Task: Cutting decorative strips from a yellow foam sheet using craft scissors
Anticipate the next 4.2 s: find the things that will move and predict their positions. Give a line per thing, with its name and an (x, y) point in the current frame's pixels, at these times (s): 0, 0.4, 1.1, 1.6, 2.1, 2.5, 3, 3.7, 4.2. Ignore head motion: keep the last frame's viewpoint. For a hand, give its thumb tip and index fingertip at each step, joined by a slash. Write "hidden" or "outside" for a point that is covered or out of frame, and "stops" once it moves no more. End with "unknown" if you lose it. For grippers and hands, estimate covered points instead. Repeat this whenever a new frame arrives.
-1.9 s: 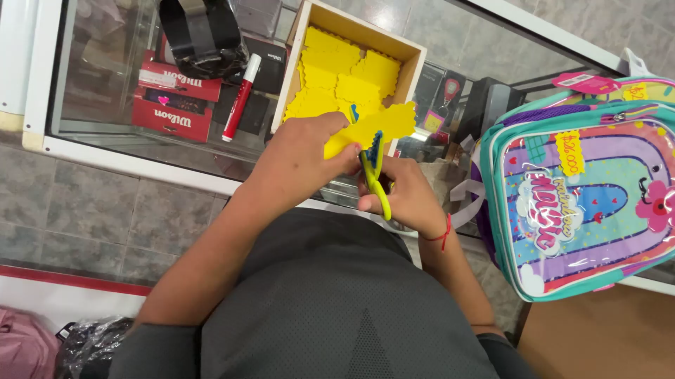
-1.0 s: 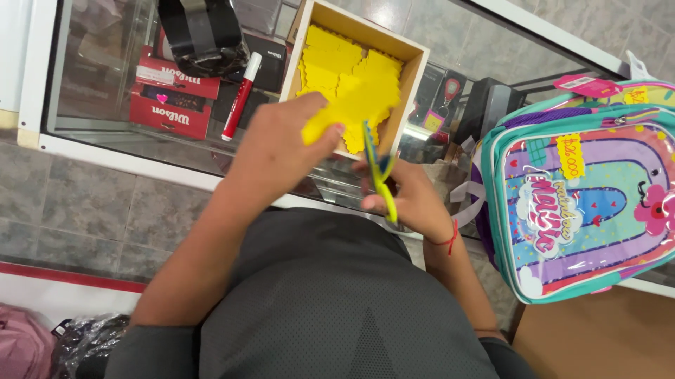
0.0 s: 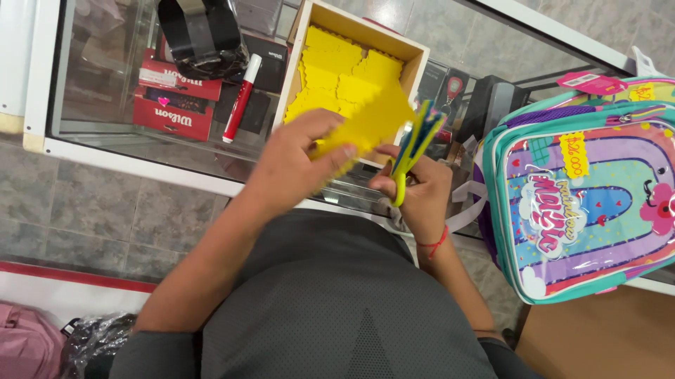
yellow-green and blue craft scissors: (407, 158) (390, 159) (359, 160) (416, 160) (378, 178) (374, 178) (376, 175) (375, 176) (371, 159)
yellow foam strip with zigzag edges: (363, 127) (384, 157) (347, 160) (351, 125) (368, 139) (370, 135) (376, 139) (378, 141) (354, 136)
left hand: (353, 148)/(349, 129) (385, 163)/(381, 163) (348, 163)/(356, 154) (342, 147)/(346, 148) (350, 160)/(343, 147) (352, 158)/(342, 144) (353, 157)/(346, 148) (361, 161)/(351, 148) (358, 150)/(352, 146)
right hand: (362, 184)/(378, 150) (370, 156)/(393, 149) (392, 180)/(363, 160) (399, 188)/(387, 150) (366, 216)/(368, 182) (358, 209)/(362, 185) (357, 207)/(363, 191) (357, 208)/(366, 192) (357, 188)/(362, 177)

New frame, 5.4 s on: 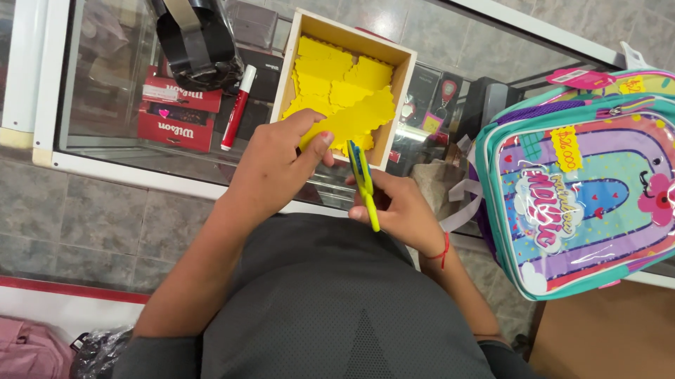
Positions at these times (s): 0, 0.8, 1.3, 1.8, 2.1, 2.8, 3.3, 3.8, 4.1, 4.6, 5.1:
yellow-green and blue craft scissors: (364, 185) (366, 173) (366, 174) (364, 171) (362, 167) (393, 151) (410, 166) (399, 183) (391, 186) (384, 186) (428, 161)
yellow foam strip with zigzag edges: (349, 120) (361, 136) (360, 134) (354, 130) (352, 129) (334, 117) (331, 123) hidden hidden hidden hidden
left hand: (329, 134)/(334, 141) (347, 148)/(340, 137) (348, 143)/(340, 133) (348, 142)/(340, 136) (346, 140)/(338, 134) (327, 121)/(338, 112) (331, 123)/(347, 107) (344, 113)/(359, 80) (330, 113)/(340, 83) (330, 106)/(336, 80) (346, 154)/(372, 129)
right hand: (343, 213)/(351, 190) (344, 201)/(348, 183) (341, 203)/(347, 187) (338, 198)/(350, 186) (342, 196)/(350, 179) (365, 172)/(373, 156) (385, 180)/(389, 161) (376, 200)/(383, 186) (370, 205)/(376, 191) (365, 205)/(370, 191) (394, 176)/(413, 142)

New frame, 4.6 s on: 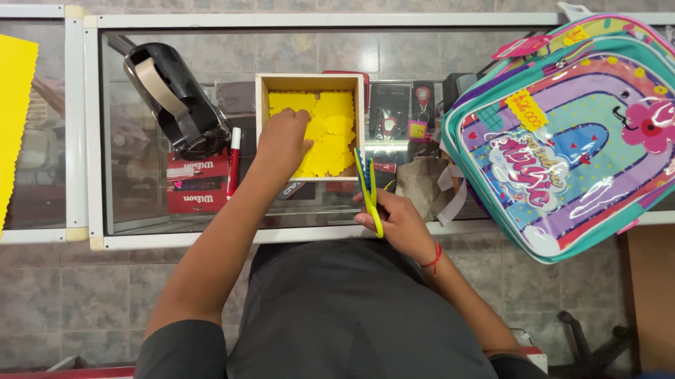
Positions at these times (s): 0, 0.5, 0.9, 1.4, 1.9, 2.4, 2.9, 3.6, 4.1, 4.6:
yellow-green and blue craft scissors: (369, 194) (391, 160) (369, 158) (351, 189) (348, 189) (349, 189) (349, 187) (371, 182) (366, 187) (350, 178)
small yellow foam piece: hidden (342, 173) (335, 171) (313, 171) (319, 168) (319, 171) (320, 169) (346, 160) (338, 155) (307, 157)
left hand: (308, 141)/(306, 120) (321, 174)/(335, 148) (333, 194)/(331, 169) (319, 169)/(324, 186) (326, 169)/(329, 185) (327, 171)/(330, 185) (330, 168)/(333, 184) (356, 163)/(355, 178) (344, 153)/(342, 170) (321, 158)/(313, 163)
right hand: (355, 215)/(360, 202) (365, 181)/(374, 148) (342, 174)/(359, 159) (342, 223)/(353, 202) (336, 219)/(348, 207) (335, 220)/(351, 210) (334, 217)/(353, 208) (351, 208)/(369, 202) (342, 211)/(343, 181) (339, 205)/(363, 191)

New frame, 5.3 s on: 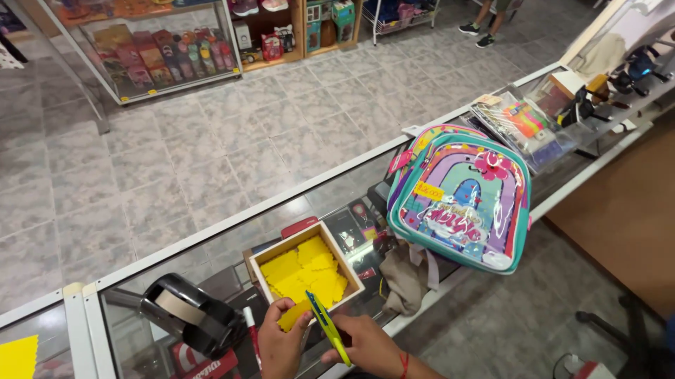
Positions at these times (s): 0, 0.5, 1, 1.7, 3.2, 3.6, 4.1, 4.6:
yellow-green and blue craft scissors: (328, 327) (334, 362) (339, 344) (346, 333) (351, 323) (352, 317) (351, 316) (371, 316)
small yellow foam piece: (294, 315) (298, 328) (307, 320) (313, 313) (323, 302) (326, 308) (318, 305) hidden
left hand: (309, 312)/(295, 310) (308, 327)/(305, 318) (322, 319)/(313, 308) (327, 311)/(315, 302) (340, 299)/(328, 291) (340, 306)/(332, 301) (331, 304)/(327, 296) (302, 282)/(297, 282)
right hand: (319, 362)/(332, 337) outside/(331, 372) (324, 375)/(337, 359) (336, 364)/(346, 353) (339, 352)/(346, 340) (340, 345)/(351, 336) (340, 342)/(340, 321) (395, 333)/(394, 322)

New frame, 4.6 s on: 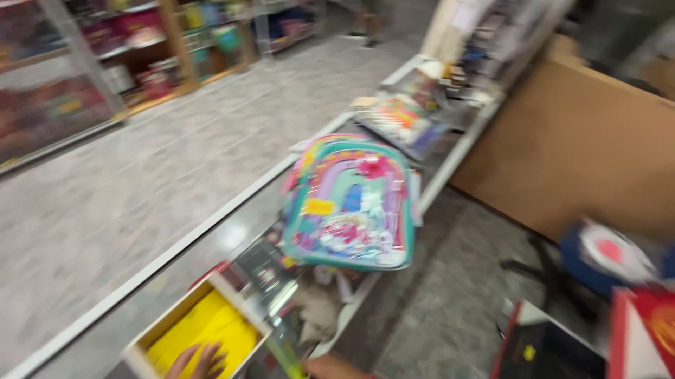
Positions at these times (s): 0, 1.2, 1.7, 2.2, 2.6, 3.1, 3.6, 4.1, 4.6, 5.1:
yellow-green and blue craft scissors: (285, 356) outside outside outside outside outside outside outside outside outside
left hand: (208, 344)/(206, 344) outside outside unknown
right hand: (311, 366)/(312, 352) outside outside outside outside outside outside outside outside outside

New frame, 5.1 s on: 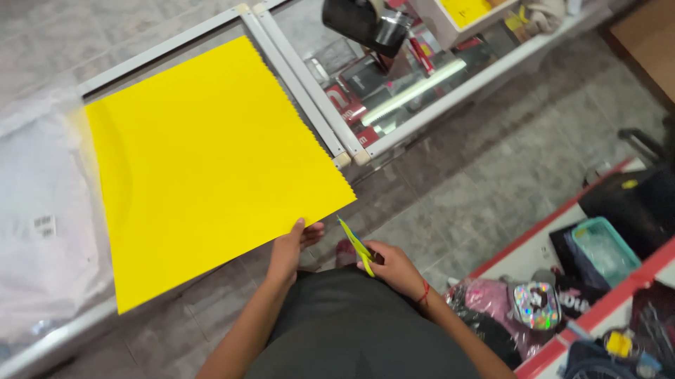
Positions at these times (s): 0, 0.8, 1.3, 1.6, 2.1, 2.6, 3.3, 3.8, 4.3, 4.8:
yellow-green and blue craft scissors: (358, 247) (371, 241) (362, 250) (359, 256) (359, 260) (359, 255) (356, 250) (350, 247) (320, 262) (313, 262)
large yellow foam sheet: (211, 168) (260, 205) (184, 203) (192, 225) (192, 231) (115, 224) (139, 235) (174, 225) (162, 222) (156, 222)
left hand: (302, 216)/(322, 224) (335, 249)/(337, 225) (175, 317)/(109, 330) (163, 346)/(117, 336) (108, 364)/(76, 339) (86, 372)/(40, 362) (252, 268)/(251, 270) (288, 239)/(299, 250) (281, 243)/(298, 252) (280, 249)/(294, 254)
right hand: (356, 264)/(356, 245) (369, 250)/(370, 243) (367, 266)/(365, 258) (367, 271)/(364, 264) (367, 277)/(367, 272) (366, 271)/(370, 270) (363, 267)/(366, 265) (353, 264)/(352, 253) (322, 281)/(319, 266) (317, 281)/(316, 269)

